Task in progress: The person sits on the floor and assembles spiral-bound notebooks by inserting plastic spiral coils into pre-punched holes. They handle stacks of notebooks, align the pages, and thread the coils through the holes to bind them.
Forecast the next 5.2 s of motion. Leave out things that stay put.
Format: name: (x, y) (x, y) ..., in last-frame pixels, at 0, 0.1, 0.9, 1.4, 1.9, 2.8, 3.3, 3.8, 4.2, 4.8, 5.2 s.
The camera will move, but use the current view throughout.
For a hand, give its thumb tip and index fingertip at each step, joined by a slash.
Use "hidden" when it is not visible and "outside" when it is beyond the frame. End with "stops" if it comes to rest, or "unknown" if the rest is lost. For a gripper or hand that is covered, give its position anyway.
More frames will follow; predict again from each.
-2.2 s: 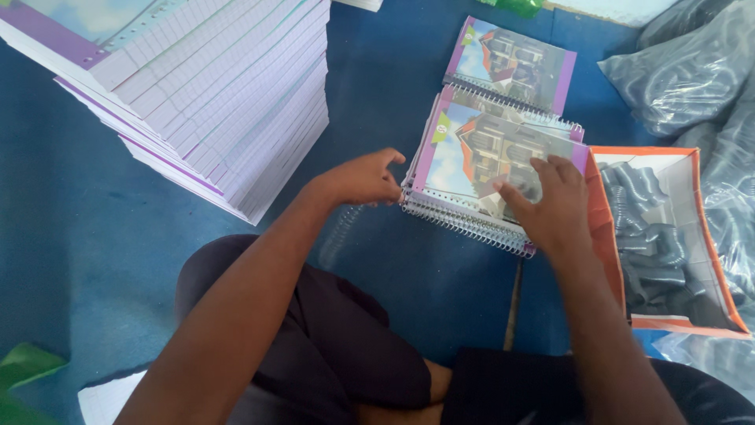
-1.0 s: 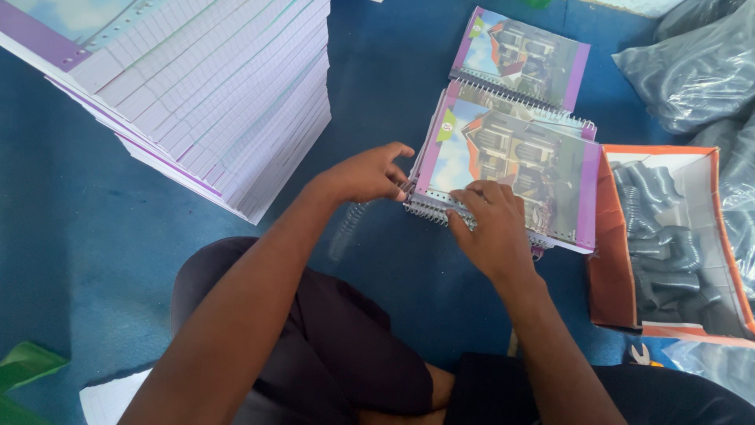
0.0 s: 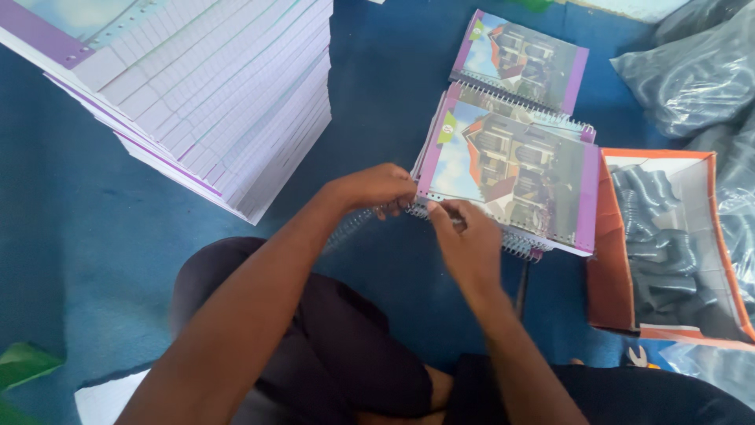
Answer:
clear plastic spiral coil: (361, 217) (365, 216) (373, 217) (374, 220) (379, 221) (378, 216) (373, 202) (377, 195) (367, 199) (362, 201) (361, 201)
left hand: (413, 194)/(408, 204) (414, 192)/(410, 202) (417, 185)/(416, 198) (418, 182)/(416, 197) (418, 180)/(418, 195) (418, 180)/(418, 194) (411, 191)/(406, 197) (413, 177)/(406, 182) (408, 181)/(406, 191) (409, 195)/(410, 186) (415, 186)/(409, 179)
right hand: (433, 208)/(441, 205) (425, 204)/(419, 218) (424, 199)/(404, 209) (423, 197)/(406, 205) (427, 197)/(411, 205) (426, 187)/(404, 211) (419, 191)/(405, 210) (419, 193)/(405, 204) (418, 197)/(411, 204) (421, 196)/(415, 207) (424, 195)/(414, 204)

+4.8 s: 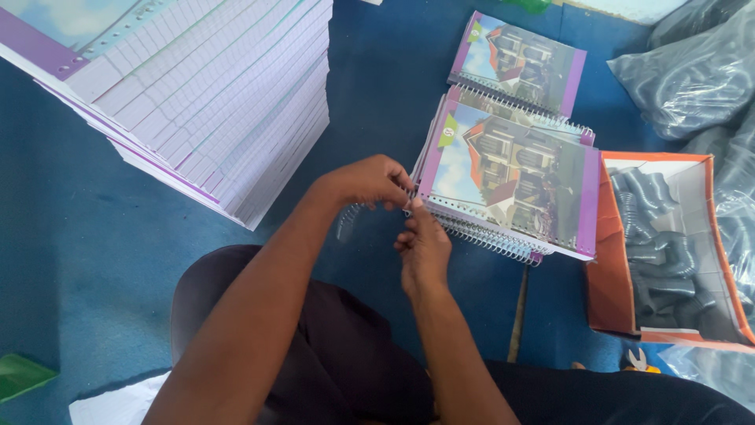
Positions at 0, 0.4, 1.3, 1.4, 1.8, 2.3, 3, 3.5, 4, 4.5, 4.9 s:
clear plastic spiral coil: (360, 207) (359, 207) (363, 209) (363, 210) (362, 212) (373, 209) (374, 210) (375, 211) (375, 213) stops
left hand: (408, 201)/(409, 192) (414, 192)/(407, 185) (412, 198)/(407, 204) (412, 196)/(408, 204) (415, 187)/(408, 193) (411, 190)/(404, 206) (415, 197)/(416, 193) (414, 213)/(417, 190) (421, 215)/(412, 204) (428, 194)/(415, 208) (421, 191)/(417, 210)
right hand: (420, 202)/(413, 213) (422, 201)/(412, 210) (430, 202)/(407, 210) (429, 203)/(408, 213) (433, 193)/(408, 217) (424, 196)/(408, 202) (428, 197)/(416, 201) (427, 192)/(412, 200) (459, 198)/(441, 205) stops

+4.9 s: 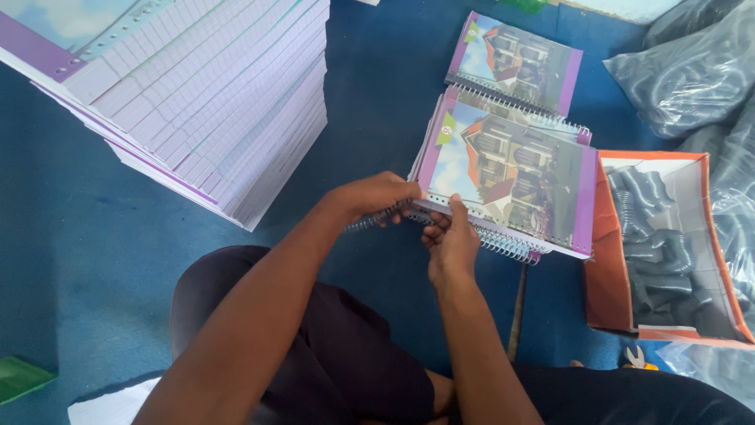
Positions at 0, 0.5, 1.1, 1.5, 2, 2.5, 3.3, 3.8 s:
clear plastic spiral coil: (377, 217) (378, 220) (371, 215) (371, 215) (371, 215) (371, 215) (400, 198) (410, 200)
left hand: (420, 191)/(415, 210) (420, 193)/(419, 210) (431, 210)/(428, 207) (467, 211)/(448, 199) (475, 191)/(453, 186) (479, 174)/(446, 200) (409, 220)/(391, 174) (423, 219)/(413, 157)
right hand: (457, 198)/(443, 207) (452, 192)/(419, 227) (485, 114)/(490, 132) (456, 109)/(480, 96) (455, 120)/(480, 125) (460, 133)/(478, 126) (489, 151)/(495, 137) (580, 182)/(600, 169)

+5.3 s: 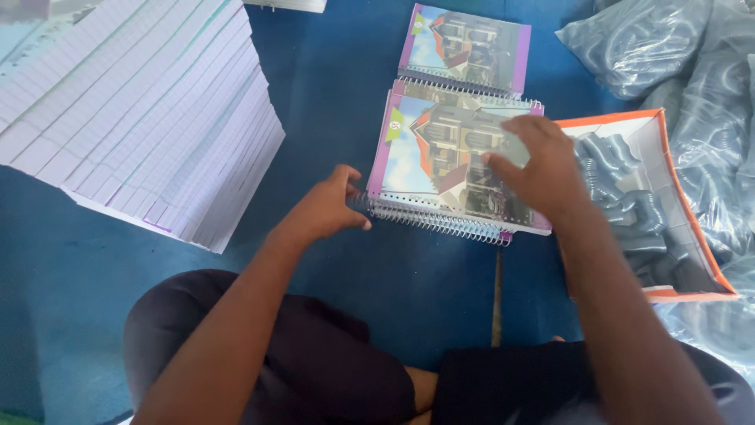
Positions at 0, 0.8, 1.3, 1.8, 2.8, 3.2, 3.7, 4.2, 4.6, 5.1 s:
clear plastic spiral coil: (357, 203) (333, 224) (333, 224) (345, 219) (331, 214) (324, 218) (325, 216) (326, 219) stops
left hand: (368, 227)/(355, 175) (375, 205)/(372, 204) (376, 201)/(374, 207) (377, 181)/(370, 215) (368, 171)/(365, 194) (365, 189)/(366, 198) (370, 200)/(368, 184) (370, 185)/(370, 189) (376, 190)/(371, 189) (378, 193)/(372, 187)
right hand: (490, 160)/(506, 127) (406, 195)/(386, 217) (397, 192)/(391, 198) (396, 192)/(391, 197) (373, 203)/(375, 205) (379, 200)/(374, 207) (375, 202)/(376, 209) (378, 204)/(376, 206) stops

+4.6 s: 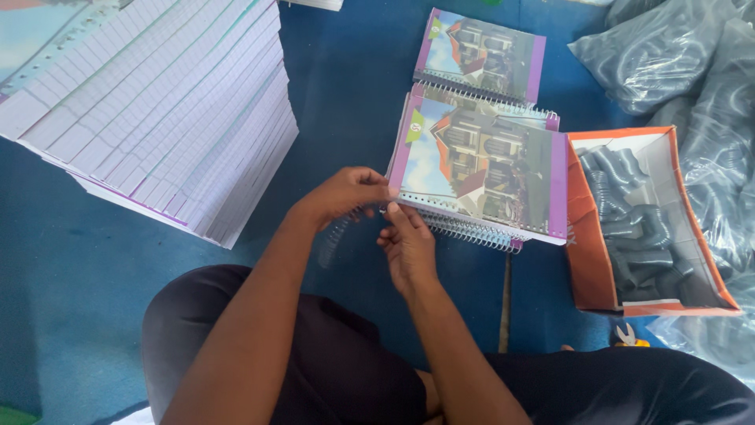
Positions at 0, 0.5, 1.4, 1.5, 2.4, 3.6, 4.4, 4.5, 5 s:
left hand: (393, 191)/(386, 190) (395, 194)/(387, 188) (390, 206)/(390, 187) (392, 209)/(388, 187) (388, 209)/(389, 185) (390, 209)/(389, 184) (390, 210)/(391, 193) (391, 210)/(390, 196) (395, 198)/(393, 211)
right hand: (394, 206)/(390, 204) (396, 208)/(389, 207) (398, 208)/(396, 191) (395, 210)/(400, 197) (409, 202)/(410, 197) (401, 201)/(411, 202) (408, 204)/(414, 191) (406, 203)/(412, 188) (398, 222)/(405, 193)

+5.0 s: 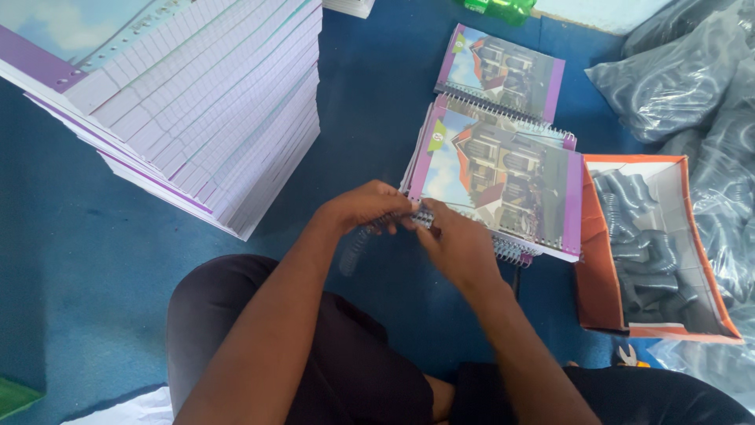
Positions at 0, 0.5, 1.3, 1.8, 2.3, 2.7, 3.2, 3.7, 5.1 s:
clear plastic spiral coil: (367, 231) (363, 230) (364, 224) (369, 212) (372, 215) (369, 215) (366, 221) (364, 219) (374, 215)
left hand: (417, 205)/(412, 218) (416, 196)/(405, 218) (409, 211)/(402, 212) (409, 191)/(396, 194) (407, 192)/(398, 206) (405, 196)/(401, 196) (402, 215)/(398, 211) (407, 198)/(401, 208) (411, 186)/(396, 203)
right hand: (419, 229)/(427, 201) (432, 216)/(423, 227) (429, 201)/(413, 211) (420, 205)/(412, 216) (411, 210)/(413, 205) (416, 204)/(413, 212) (431, 208)/(416, 208) (436, 202)/(410, 220) (421, 206)/(424, 204)

